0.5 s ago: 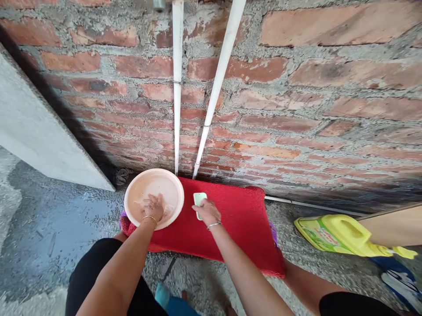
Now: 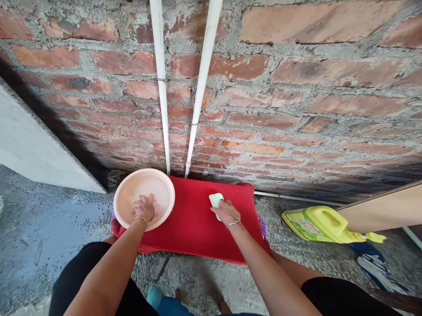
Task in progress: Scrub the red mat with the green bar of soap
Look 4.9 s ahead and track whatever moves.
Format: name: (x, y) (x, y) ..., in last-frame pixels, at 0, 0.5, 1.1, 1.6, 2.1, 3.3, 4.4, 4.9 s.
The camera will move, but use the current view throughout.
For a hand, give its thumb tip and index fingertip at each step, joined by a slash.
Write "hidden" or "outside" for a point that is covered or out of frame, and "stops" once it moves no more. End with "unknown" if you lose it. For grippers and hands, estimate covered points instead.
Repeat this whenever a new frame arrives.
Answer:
green bar of soap: (217, 203) (240, 203) (189, 191) (184, 189) (179, 186) (180, 184) (192, 193) (217, 199)
right hand: (212, 208)/(216, 205) (227, 201)/(232, 202) (185, 198)/(189, 196) unknown

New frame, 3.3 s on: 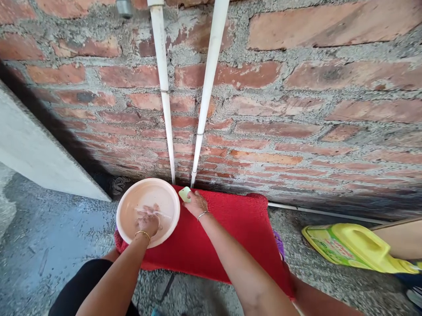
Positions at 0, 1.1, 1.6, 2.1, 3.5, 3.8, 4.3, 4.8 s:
green bar of soap: (185, 195) (198, 206) (225, 213) (259, 234) (188, 207) (226, 217) (186, 198) (211, 210)
left hand: (158, 224)/(154, 205) (159, 226)/(155, 205) (158, 225)/(155, 205) (155, 222)/(155, 208) (193, 213)/(180, 203) (231, 230)/(219, 210) (192, 203)/(182, 194) (218, 219)/(208, 207)
right hand: (183, 204)/(187, 198) (193, 211)/(198, 209) (221, 220)/(226, 218) (251, 239)/(256, 236) (249, 246)/(247, 238) (248, 246)/(248, 239) (237, 237)/(236, 228) (235, 236)/(236, 228)

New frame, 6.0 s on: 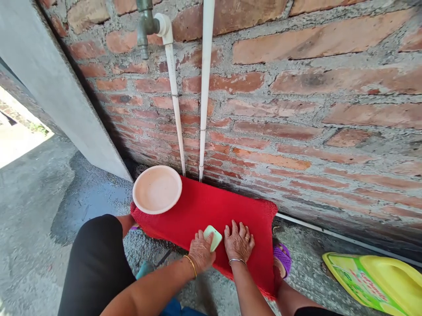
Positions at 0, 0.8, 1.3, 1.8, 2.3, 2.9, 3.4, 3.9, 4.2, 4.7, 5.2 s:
green bar of soap: (212, 238) (193, 239) (200, 249) (192, 226) (182, 215) (177, 220) (183, 221) (208, 236) (182, 208) (193, 206) (211, 213)
left hand: (213, 253)/(210, 231) (192, 256)/(191, 235) (199, 268)/(199, 243) (196, 238)/(191, 221) (186, 222)/(180, 209) (181, 228)/(177, 215) (186, 232)/(182, 217) (208, 252)/(205, 231) (186, 215)/(180, 203) (198, 215)/(192, 203) (215, 223)/(210, 210)

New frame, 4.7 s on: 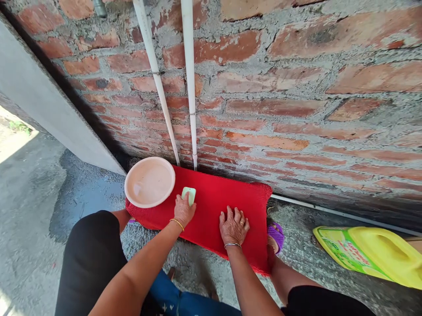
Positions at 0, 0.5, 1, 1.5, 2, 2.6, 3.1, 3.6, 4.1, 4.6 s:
green bar of soap: (189, 196) (207, 201) (214, 202) (193, 189) (183, 181) (186, 178) (205, 183) (211, 184) (197, 174) (208, 196)
left hand: (194, 205)/(187, 193) (211, 211)/(206, 198) (218, 212)/(212, 198) (199, 196)/(192, 185) (190, 186)/(182, 179) (192, 183)/(185, 176) (210, 191)/(205, 181) (215, 192)/(209, 181) (203, 180)/(195, 173) (207, 206)/(206, 194)

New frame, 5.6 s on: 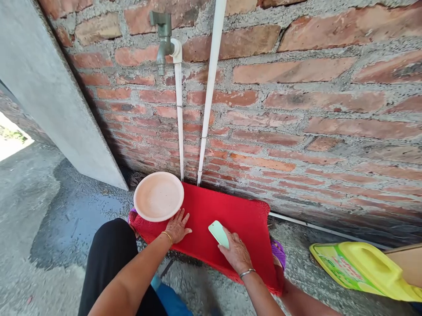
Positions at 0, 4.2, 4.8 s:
green bar of soap: (219, 234) (294, 254) (254, 245)
right hand: (222, 244)/(221, 229) (279, 249)/(289, 250) (249, 251)/(255, 246)

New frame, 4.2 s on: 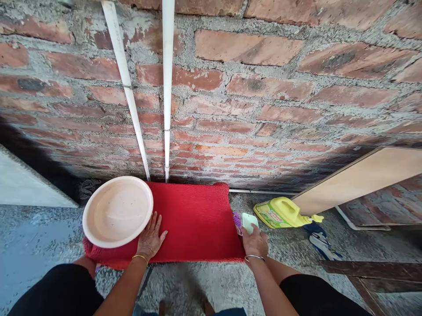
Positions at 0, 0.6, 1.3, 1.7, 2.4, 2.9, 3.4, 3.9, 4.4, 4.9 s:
green bar of soap: (250, 223) (222, 226) (201, 228) (190, 229) (181, 218) (195, 213) (236, 218) (196, 219) (176, 213) (224, 212)
right hand: (240, 222)/(246, 220) (219, 233)/(223, 226) unknown

